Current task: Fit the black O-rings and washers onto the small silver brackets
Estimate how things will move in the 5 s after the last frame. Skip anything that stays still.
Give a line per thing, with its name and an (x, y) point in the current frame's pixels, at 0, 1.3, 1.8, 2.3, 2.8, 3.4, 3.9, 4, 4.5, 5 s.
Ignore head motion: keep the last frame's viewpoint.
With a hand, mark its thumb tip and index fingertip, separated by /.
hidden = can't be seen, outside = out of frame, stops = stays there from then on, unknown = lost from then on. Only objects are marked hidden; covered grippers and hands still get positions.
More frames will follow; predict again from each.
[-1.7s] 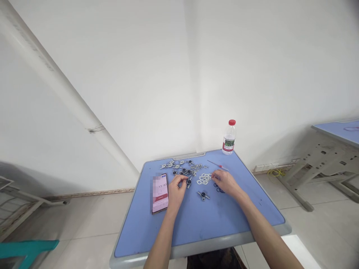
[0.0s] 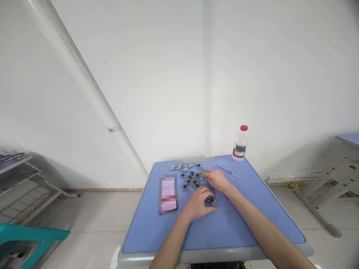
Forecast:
left hand: (216, 211)/(216, 199) (214, 201)/(213, 199) (211, 201)/(212, 198) (210, 199)/(213, 198) (211, 200)/(215, 194) (204, 194)/(210, 190) stops
right hand: (208, 177)/(204, 178) (216, 197)/(217, 201) (223, 175)/(223, 178) (225, 181)/(223, 182) (230, 178)/(227, 178) (229, 180)/(225, 180) (232, 185)/(231, 186) (231, 187)/(229, 187) (231, 186)/(231, 190) (230, 183)/(229, 187)

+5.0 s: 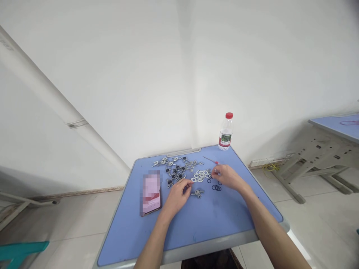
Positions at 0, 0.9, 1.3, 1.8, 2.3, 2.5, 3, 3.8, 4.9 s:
left hand: (189, 187)/(195, 186) (191, 189)/(196, 188) (192, 190)/(198, 190) (192, 191)/(199, 192) (193, 194)/(198, 192) (196, 196)/(199, 194) (196, 195)/(198, 195) (196, 197)/(200, 194) (189, 187)/(194, 186)
right hand: (216, 175)/(214, 179) (209, 184)/(209, 186) (205, 193)/(202, 196) (202, 190)/(202, 194) (203, 176)/(202, 181) (204, 180)/(204, 185) (202, 189)/(202, 192) (212, 175)/(210, 177) (202, 177)/(202, 179)

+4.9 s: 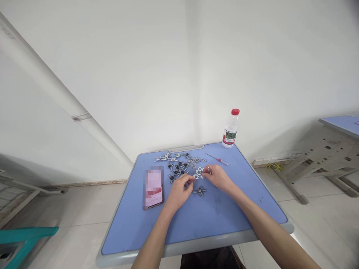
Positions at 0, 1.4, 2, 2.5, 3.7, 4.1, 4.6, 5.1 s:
left hand: (191, 184)/(197, 183) (195, 185)/(197, 188) (193, 190)/(202, 190) (200, 195)/(201, 189) (201, 195)/(204, 194) stops
right hand: (204, 174)/(204, 176) (206, 191)/(206, 194) (205, 187)/(206, 192) (204, 182)/(203, 185) (211, 192)/(211, 195) stops

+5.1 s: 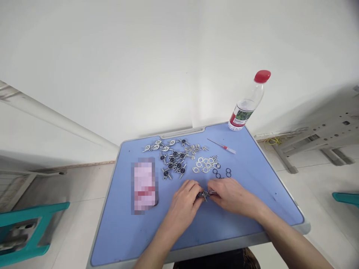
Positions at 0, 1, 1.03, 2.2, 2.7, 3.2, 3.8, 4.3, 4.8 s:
right hand: (214, 194)/(215, 195) (214, 194)/(215, 196) (214, 194)/(215, 196) (240, 165)/(236, 167) (222, 160)/(219, 161) (214, 177)/(213, 179) (208, 190)/(206, 194) (209, 192)/(205, 194) (211, 191)/(207, 196)

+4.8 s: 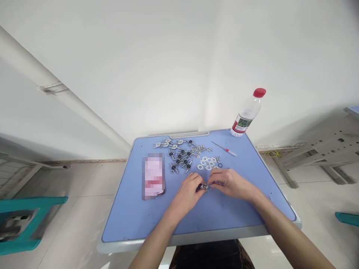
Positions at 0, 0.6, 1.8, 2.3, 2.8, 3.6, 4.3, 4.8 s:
right hand: (213, 184)/(209, 187) (215, 179)/(212, 177) (214, 176)/(212, 183) (213, 180)/(205, 179) (210, 182)/(203, 177) (213, 180)/(203, 173) (210, 184)/(208, 183) (212, 181)/(208, 181)

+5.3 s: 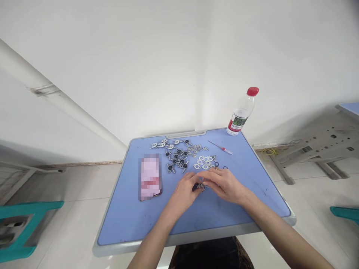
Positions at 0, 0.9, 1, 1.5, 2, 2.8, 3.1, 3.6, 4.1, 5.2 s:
left hand: (201, 188)/(206, 185) (202, 188)/(203, 188) (202, 188)/(202, 188) (202, 188)/(202, 187) (205, 190)/(202, 176) (199, 190)/(212, 181) (204, 191)/(208, 180) (201, 189)/(207, 189) (201, 190)/(207, 188) (203, 190)/(206, 191)
right hand: (207, 181)/(198, 175) (209, 178)/(200, 171) (207, 180)/(202, 174) (209, 176)/(202, 172) (231, 151)/(224, 151) (218, 159)/(216, 161) (219, 158)/(217, 159) (219, 167)/(217, 171) (225, 200)/(216, 206) (225, 199)/(216, 204)

